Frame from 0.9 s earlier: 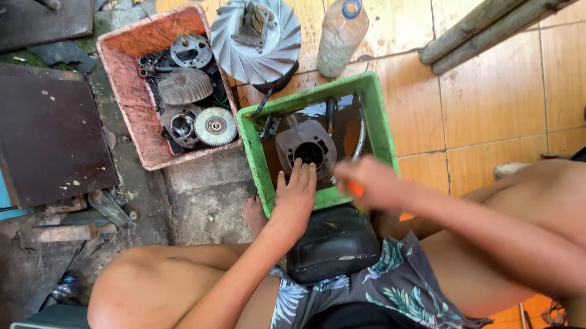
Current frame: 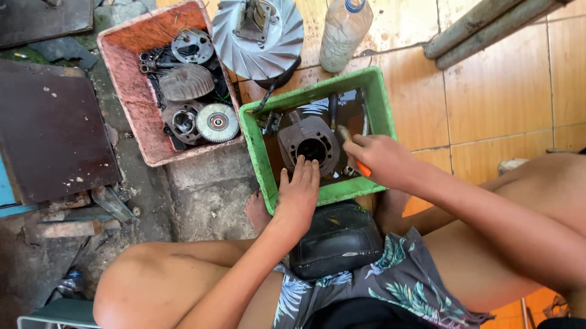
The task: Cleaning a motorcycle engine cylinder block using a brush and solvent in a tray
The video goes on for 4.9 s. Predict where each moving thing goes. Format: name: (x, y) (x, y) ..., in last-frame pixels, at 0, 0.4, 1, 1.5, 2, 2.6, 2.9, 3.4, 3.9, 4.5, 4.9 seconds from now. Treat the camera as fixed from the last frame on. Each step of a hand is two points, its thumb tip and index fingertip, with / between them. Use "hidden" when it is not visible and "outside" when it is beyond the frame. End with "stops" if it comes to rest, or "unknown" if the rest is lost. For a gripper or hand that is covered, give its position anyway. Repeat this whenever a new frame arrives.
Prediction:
orange-handled brush: (355, 157) (348, 170) (352, 159) (338, 198) (323, 202) (308, 175) (301, 156) (273, 141) (271, 155) (271, 138) (287, 126)
left hand: (298, 205)/(315, 163) (297, 208)/(315, 163) (298, 200)/(316, 163) (302, 157)/(312, 140) (292, 160)/(304, 158) (265, 152)/(267, 158) (330, 216)/(333, 199) (330, 197)/(335, 169) (330, 183)/(335, 163) (325, 192)/(334, 166) (324, 198)/(332, 171)
right hand: (354, 160)/(351, 155) (350, 177)/(347, 177) (360, 164)/(345, 158) (342, 200)/(337, 201) (325, 204)/(324, 203) (301, 184)/(307, 181) (291, 167)/(295, 165) (272, 147)/(277, 146) (270, 161)/(275, 155) (280, 145)/(271, 131) (282, 139)/(281, 136)

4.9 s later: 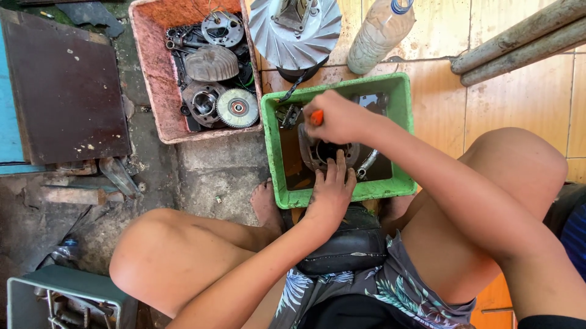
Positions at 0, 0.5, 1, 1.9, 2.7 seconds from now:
orange-handled brush: (315, 118) (323, 101) (338, 94) (337, 103) (340, 99)
right hand: (309, 130)/(307, 127) (323, 106)/(328, 97) (341, 97)/(339, 93) (329, 111)/(330, 108) (335, 101)/(346, 109)

